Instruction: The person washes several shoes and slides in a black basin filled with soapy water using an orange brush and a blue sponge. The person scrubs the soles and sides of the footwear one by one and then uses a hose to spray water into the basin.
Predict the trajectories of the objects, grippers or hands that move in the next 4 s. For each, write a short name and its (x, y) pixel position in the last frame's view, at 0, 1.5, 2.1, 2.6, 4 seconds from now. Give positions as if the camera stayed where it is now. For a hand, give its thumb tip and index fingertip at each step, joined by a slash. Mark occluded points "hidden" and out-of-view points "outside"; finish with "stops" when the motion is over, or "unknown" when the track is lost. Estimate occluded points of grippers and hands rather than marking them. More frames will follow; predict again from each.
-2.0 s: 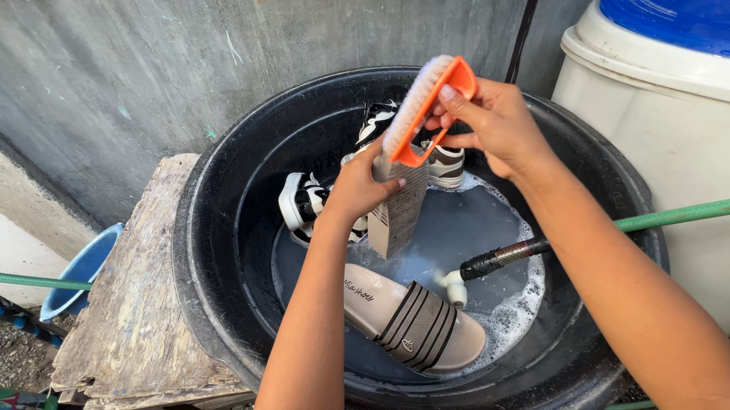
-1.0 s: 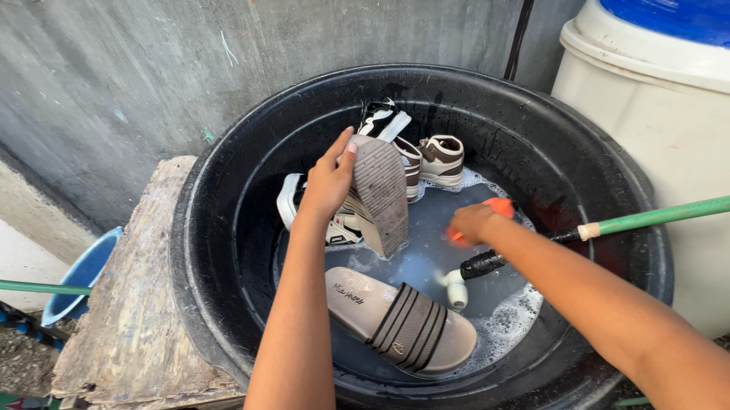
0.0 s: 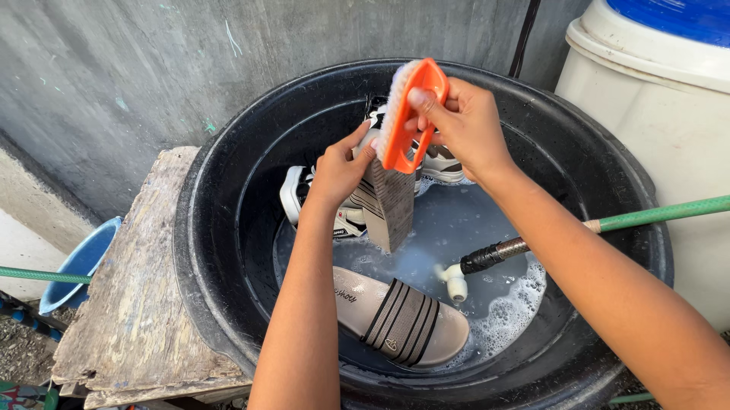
orange scrub brush: (412, 115) (390, 186) (403, 223) (408, 215) (411, 172)
beige slide with striped strap: (387, 197) (367, 204) (370, 187) (372, 188) (377, 189)
left hand: (376, 148)/(364, 126) (364, 148)/(353, 128) (352, 141)/(340, 125) (351, 144)/(343, 125) (361, 150)/(371, 134)
right hand: (415, 101)/(413, 106) (381, 181)/(390, 185) (381, 224)/(392, 221) (385, 209)/(399, 212) (400, 158)/(407, 165)

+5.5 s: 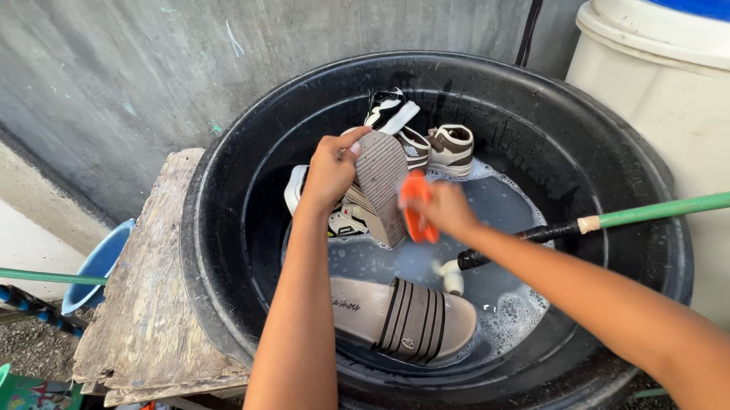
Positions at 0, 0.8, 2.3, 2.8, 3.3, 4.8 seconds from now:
orange scrub brush: (419, 206) (434, 195) (413, 126) (414, 253) (426, 251) (430, 199)
left hand: (355, 149)/(366, 131) (343, 149)/(355, 134) (377, 171)/(364, 128) (376, 171)/(364, 128) (377, 173)/(363, 128) (362, 152)/(354, 127)
right hand: (401, 200)/(409, 195) (417, 202)/(441, 199) (415, 129)/(412, 124) (404, 273)/(402, 263) (423, 272)/(417, 270) (425, 166)/(420, 178)

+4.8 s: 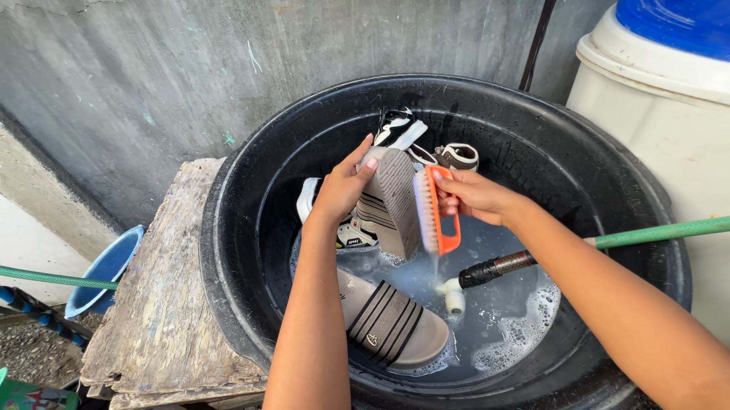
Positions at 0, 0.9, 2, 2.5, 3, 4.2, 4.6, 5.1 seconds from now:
orange scrub brush: (438, 210) (420, 211) (409, 196) (416, 205) (432, 213) (411, 178) (396, 176) (484, 222)
beige slide with striped strap: (390, 203) (384, 198) (384, 198) (383, 201) (392, 204) (395, 207) (397, 210) (378, 221)
left hand: (375, 161)/(368, 137) (378, 156)/(365, 177) (376, 157)/(363, 175) (383, 164)/(349, 159) (391, 176)/(361, 165) (391, 197)/(374, 166) (392, 192)/(378, 166) (370, 223)/(363, 169)
right hand: (435, 178)/(430, 189) (403, 182)/(406, 184) (399, 169)/(402, 177) (407, 186)/(404, 193) (422, 177)/(421, 188) (403, 175)/(402, 169) (398, 172)/(400, 157) (453, 214)/(465, 212)

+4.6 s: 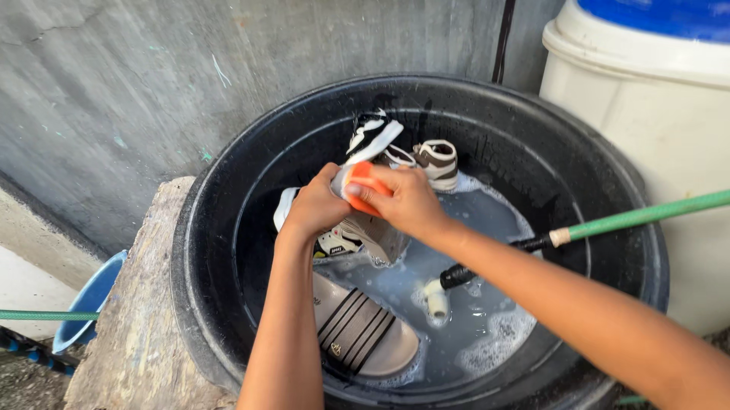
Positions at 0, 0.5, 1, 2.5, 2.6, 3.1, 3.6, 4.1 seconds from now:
orange scrub brush: (364, 188) (462, 224) (432, 258) (445, 250) (445, 249) (443, 175) (381, 176) (415, 154)
beige slide with striped strap: (370, 222) (352, 234) (331, 255) (374, 210) (375, 211) (380, 213) (380, 232) (383, 223)
left hand: (362, 204)/(347, 179) (344, 237)/(333, 183) (351, 261)/(344, 231) (381, 224)/(353, 191) (380, 225)/(352, 193) (387, 213)/(354, 173) (394, 200)/(365, 162) (389, 220)/(368, 171)
right hand: (365, 184)/(367, 169) (431, 219)/(444, 215) (430, 272)/(416, 261) (429, 268)/(432, 249) (428, 263)/(433, 246) (419, 153)/(433, 162) (366, 204)/(380, 183) (391, 157)/(408, 156)

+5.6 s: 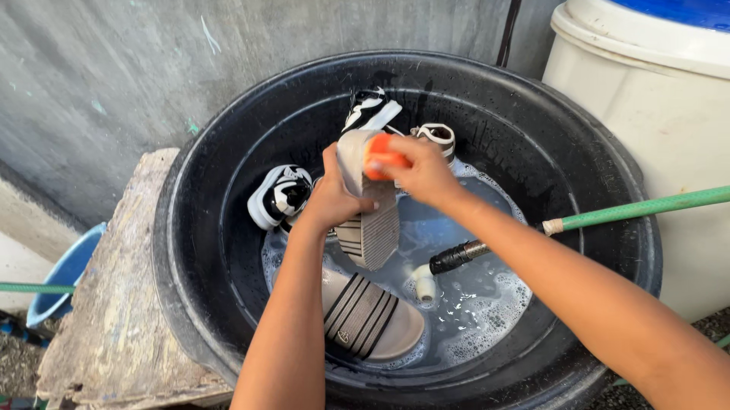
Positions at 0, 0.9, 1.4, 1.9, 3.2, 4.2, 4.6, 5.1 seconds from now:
orange scrub brush: (386, 157) (392, 170) (439, 189) (362, 180) (362, 179) (398, 154) (381, 152) (405, 164)
beige slide with striped strap: (370, 203) (362, 202) (382, 204) (374, 213) (368, 201) (376, 187) (381, 198) (376, 195)
left hand: (376, 206)/(337, 141) (371, 207)/(335, 146) (389, 214)/(369, 165) (380, 211)/(368, 175) (369, 209)/(345, 185) (381, 179)/(350, 141) (379, 191)/(359, 148) (373, 193)/(353, 142)
right hand: (376, 167)/(388, 159) (381, 176)/(381, 169) (419, 180)/(423, 174) (363, 187)/(375, 181) (360, 193)/(367, 185) (385, 159)/(391, 150) (372, 153)/(394, 157) (389, 132)/(411, 147)

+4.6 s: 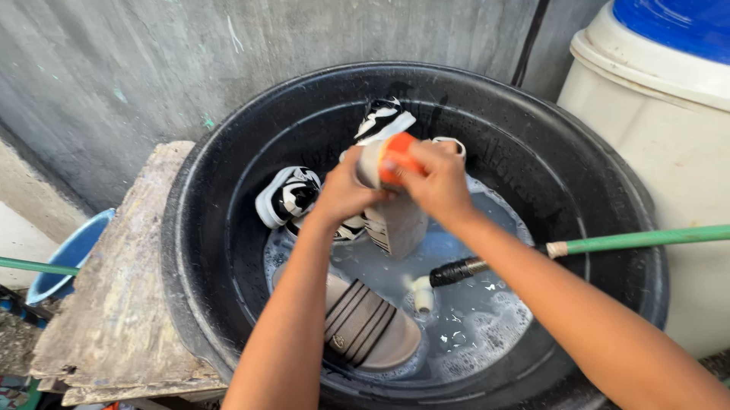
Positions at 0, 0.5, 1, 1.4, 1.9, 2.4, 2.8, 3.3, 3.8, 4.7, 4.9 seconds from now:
orange scrub brush: (396, 161) (418, 173) (412, 165) (409, 162) (406, 164) (478, 234) (424, 188) (406, 111) (458, 103) (487, 234) (493, 232)
beige slide with striped strap: (391, 205) (387, 202) (385, 207) (384, 207) (386, 197) (374, 202) (372, 201) (378, 201) (391, 202) (396, 244) (398, 240)
left hand: (390, 198)/(373, 154) (383, 200)/(368, 149) (380, 207)/(369, 154) (379, 205)/(366, 154) (380, 192)/(362, 144) (362, 194)/(352, 143) (364, 189)/(353, 130) (374, 181)/(370, 135) (401, 190)/(385, 130) (348, 233)/(363, 215) (374, 266)/(360, 237)
right hand: (387, 160)/(408, 166) (405, 141)/(425, 158) (412, 134)/(421, 156) (408, 136)/(414, 149) (400, 156)/(406, 151) (483, 243)/(484, 239) (431, 178)/(433, 185) (429, 97)/(415, 103) (477, 78)/(466, 86) (472, 232)/(481, 228) (480, 232)/(486, 223)

